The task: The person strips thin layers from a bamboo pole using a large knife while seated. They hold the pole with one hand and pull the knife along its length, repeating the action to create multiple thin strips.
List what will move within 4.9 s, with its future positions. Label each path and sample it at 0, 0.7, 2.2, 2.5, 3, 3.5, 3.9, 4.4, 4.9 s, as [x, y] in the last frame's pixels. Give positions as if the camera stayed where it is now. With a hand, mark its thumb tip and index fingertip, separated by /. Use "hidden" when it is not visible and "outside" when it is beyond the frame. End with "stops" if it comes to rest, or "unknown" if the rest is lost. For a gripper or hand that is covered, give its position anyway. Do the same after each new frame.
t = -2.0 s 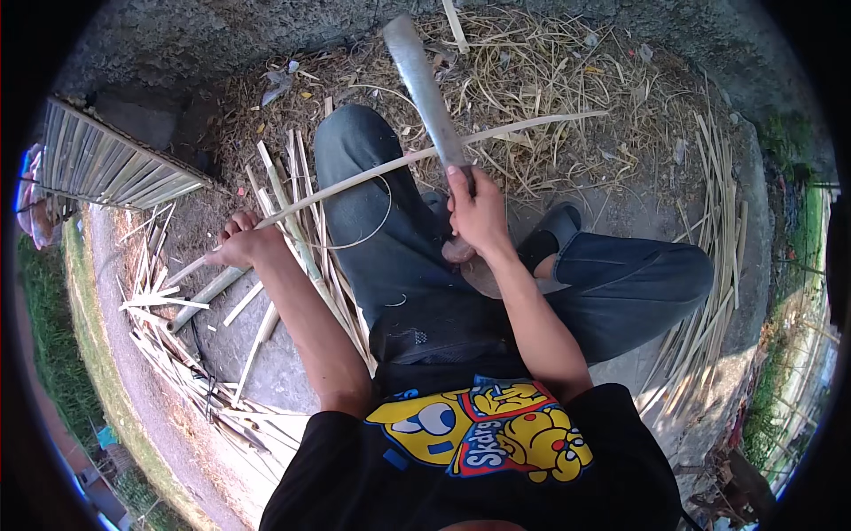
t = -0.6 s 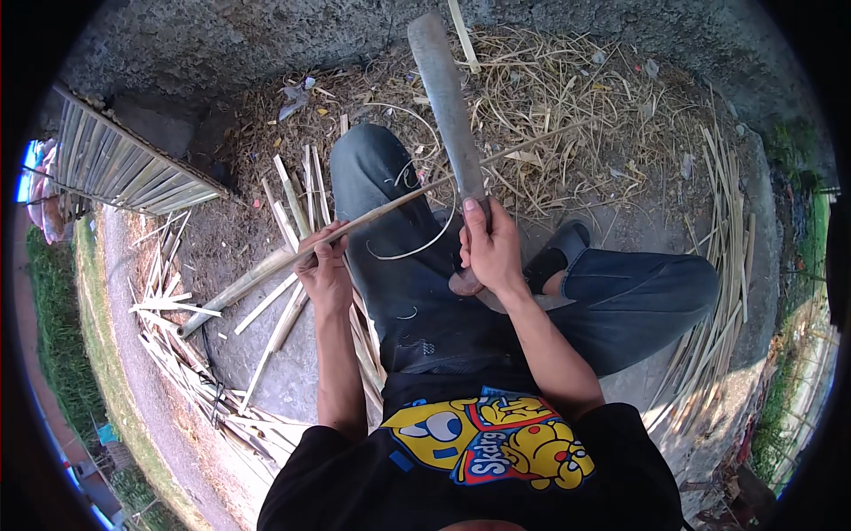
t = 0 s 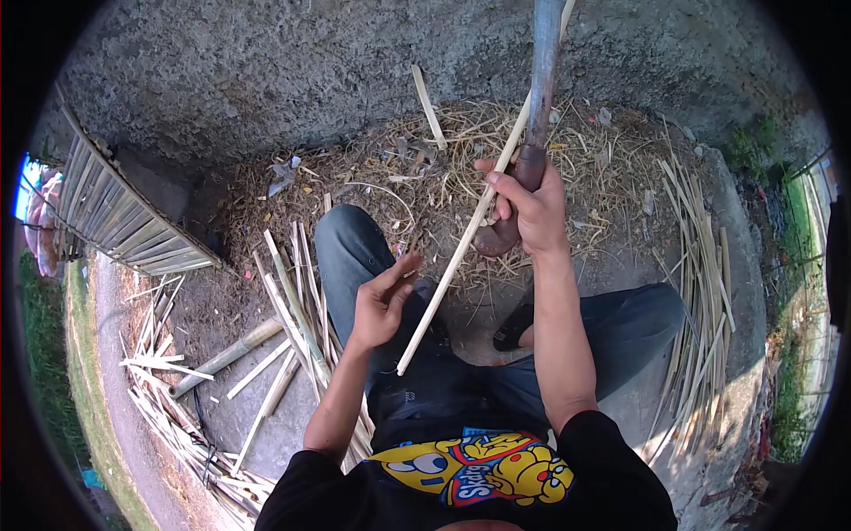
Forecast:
large knife with wooden handle: [541, 100] [371, 200] [383, 184] [418, 165] [499, 135] [403, 177] [413, 177] [544, 149] [479, 154]
thin pale bamboo strip: [489, 195] [362, 164] [363, 260] [361, 278] [354, 289] [368, 268] [355, 285] [358, 301] [371, 267]
left hand: [408, 280]/[410, 250] [303, 137]/[304, 116] [332, 316]/[324, 321] [313, 339]/[307, 341] [290, 368]/[284, 365] [333, 309]/[331, 335] [328, 323]/[330, 347] [296, 375]/[293, 398] [326, 310]/[325, 337]
right hand: [492, 171]/[507, 158] [482, 247]/[474, 210] [421, 225]/[450, 229] [459, 197]/[484, 201] [520, 164]/[536, 185] [437, 227]/[456, 243] [445, 213]/[466, 221] [546, 153]/[550, 183] [462, 207]/[473, 211]

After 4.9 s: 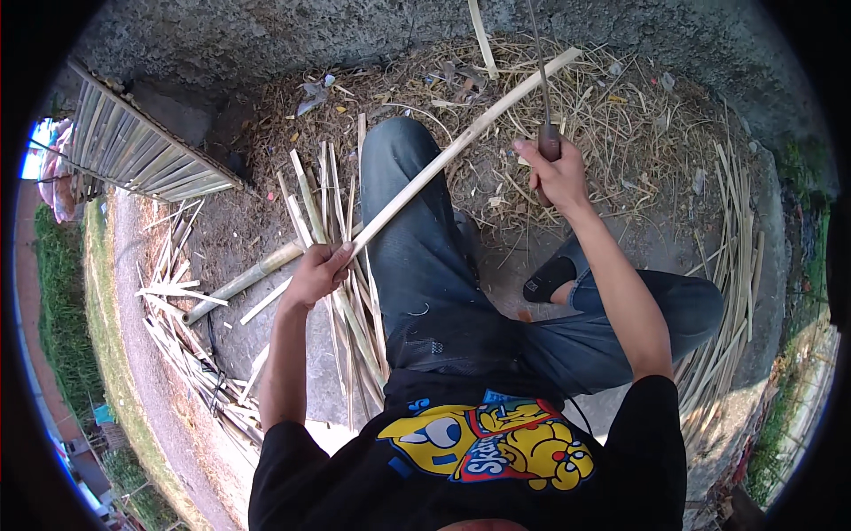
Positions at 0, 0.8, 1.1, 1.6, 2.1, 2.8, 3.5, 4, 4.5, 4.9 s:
large knife with wooden handle: [544, 86] [469, 88] [494, 88] [475, 135] [474, 126] [511, 125] [638, 84] [594, 118] [610, 135] [591, 98]
thin pale bamboo strip: [406, 194] [404, 219] [410, 189] [422, 178] [435, 166] [450, 178] [245, 94] [394, 204] [401, 209] [390, 192]
left hand: [351, 238]/[347, 268] [332, 295]/[317, 314] [319, 266]/[310, 285] [335, 239]/[323, 266] [335, 229]/[322, 260] [374, 210]/[357, 236] [262, 133]/[286, 133] [443, 171]/[455, 153] [303, 243]/[284, 221] [328, 264]/[320, 273]
right hand: [518, 140]/[529, 147] [461, 138]/[486, 150] [507, 136]/[511, 146] [495, 179]/[497, 211] [499, 171]/[499, 206] [521, 163]/[514, 199] [567, 129]/[559, 147] [521, 149]/[521, 138] [567, 134]/[574, 129] [552, 138]/[566, 143]

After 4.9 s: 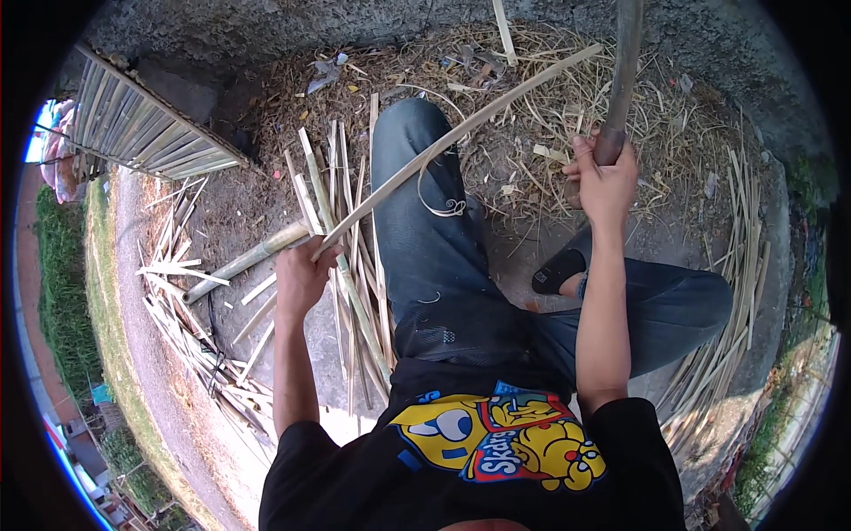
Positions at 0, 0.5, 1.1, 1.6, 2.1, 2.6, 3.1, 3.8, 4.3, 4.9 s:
large knife with wooden handle: [620, 93] [376, 191] [436, 107] [540, 85] [693, 135] [417, 158] [398, 160] [418, 131] [388, 167] [377, 206]
thin pale bamboo strip: [406, 173] [412, 180] [408, 199] [410, 204] [393, 197] [413, 190] [404, 189] [407, 189] [397, 194] [416, 195]
left hand: [337, 245]/[328, 253] [375, 224]/[369, 232] [365, 250]/[361, 242] [345, 264]/[341, 258] [318, 281]/[326, 304] [377, 228]/[374, 260] [357, 253]/[355, 278] [365, 231]/[361, 261] [370, 219]/[368, 250] [378, 241]/[368, 271]
right hand: [578, 128]/[591, 135] [427, 236]/[457, 217] [482, 160]/[506, 165] [560, 134]/[574, 151] [691, 138]/[677, 165] [477, 202]/[504, 195] [468, 189]/[497, 173] [475, 179]/[502, 187] [455, 194]/[482, 175] [455, 202]/[483, 185]

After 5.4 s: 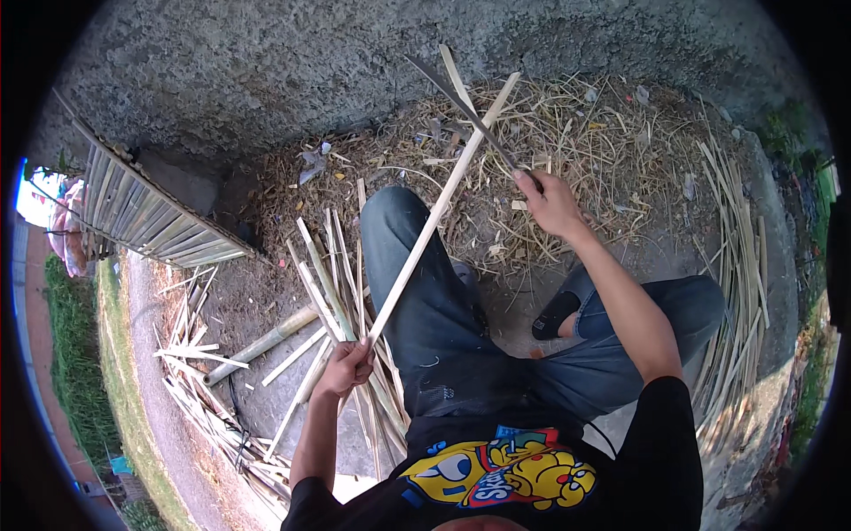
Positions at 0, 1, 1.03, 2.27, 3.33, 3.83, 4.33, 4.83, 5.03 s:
large knife with wooden handle: [479, 123] [751, 178] [766, 190] [720, 268] hidden outside [503, 179] [519, 240] [519, 234]
thin pale bamboo strip: [406, 272] [151, 244] [144, 228] hidden hidden hidden hidden hidden hidden
wide bamboo slat: hidden hidden hidden hidden [793, 183] [418, 186] [242, 271] [355, 172] [374, 159]
left hand: [364, 335]/[365, 360] [202, 229]/[219, 224] [221, 248]/[236, 246] [304, 289]/[295, 267] [303, 195]/[303, 186] [443, 126]/[447, 111] [226, 262]/[266, 240] [354, 143]/[389, 136] [319, 120]/[368, 148]
right hand: [515, 170]/[526, 191] [698, 247]/[694, 246] [718, 252]/[714, 251] [708, 300]/[714, 293] unknown

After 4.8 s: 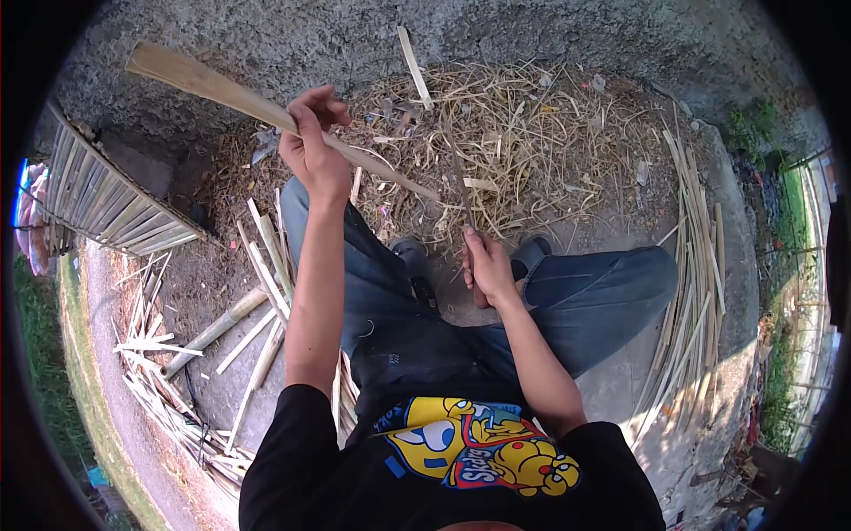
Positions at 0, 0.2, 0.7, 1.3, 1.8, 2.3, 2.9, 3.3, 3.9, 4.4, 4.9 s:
large knife with wooden handle: [465, 206] [466, 200] [543, 106] [521, 139] [499, 146] [433, 156] [475, 144] [427, 211] [431, 217] [433, 204] [428, 145]
wide bamboo slat: [299, 126] [317, 110] [390, 117] [389, 127] [378, 125] [361, 127] [366, 132] [364, 139] [371, 143] [377, 132] [360, 125]
left hand: [301, 97]/[335, 92] [268, 72]/[313, 102] [321, 30]/[357, 74] [324, 41]/[360, 83] [317, 50]/[350, 86] [289, 56]/[330, 83] [293, 52]/[329, 88] [295, 50]/[329, 93] [299, 50]/[331, 91] [288, 49]/[330, 85] [275, 59]/[317, 93]
right hand: [470, 225]/[466, 251] [475, 230]/[466, 256] [553, 126]/[483, 153] [516, 163]/[465, 206] [494, 173]/[453, 214] [457, 179]/[440, 222] [489, 160]/[463, 197] [445, 221]/[444, 253] [448, 226]/[448, 257] [445, 223]/[445, 251] [430, 182]/[413, 220]

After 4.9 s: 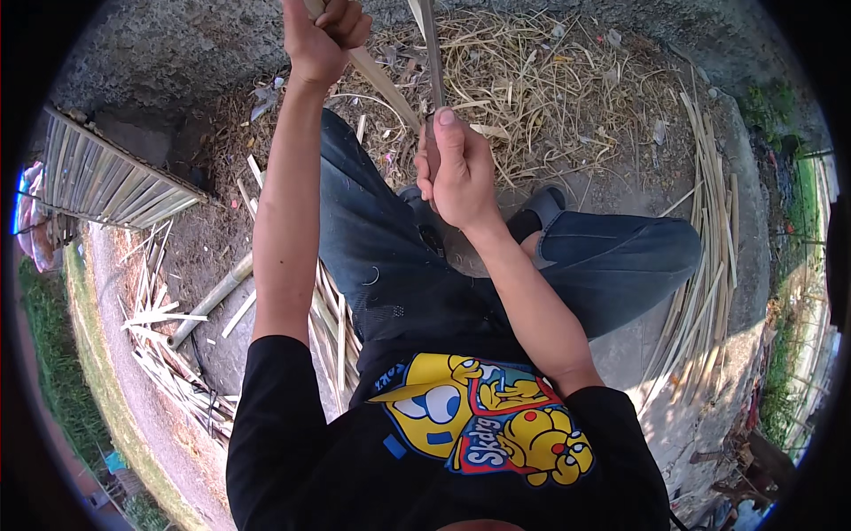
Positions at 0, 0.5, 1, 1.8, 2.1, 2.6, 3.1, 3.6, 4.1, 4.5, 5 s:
large knife with wooden handle: [436, 80] [427, 120] [458, 177] [438, 106] [565, 116] [417, 61] [411, 122] [539, 62] [529, 73] [476, 189] [457, 191]
wide bamboo slat: [362, 60] [349, 61] [335, 57] [249, 198] [174, 184] [257, 181] [208, 175] [386, 63] [424, 71] [410, 67] [403, 72]
left hand: outside/[315, 30] outside/[315, 28] [243, 13]/[292, 36] [56, 365]/[81, 339] [73, 391]/[83, 354] [154, 311]/[173, 279] [127, 203]/[182, 151] outside/[372, 11] outside outside outside
right hand: [439, 117]/[420, 159] [449, 131]/[436, 169] [462, 189]/[466, 217] [469, 158]/[475, 160] [540, 138]/[541, 142] [443, 115]/[448, 140] [419, 165]/[420, 179] [536, 106]/[491, 125] [537, 107]/[502, 133] [477, 187]/[470, 212] [472, 183]/[466, 209]

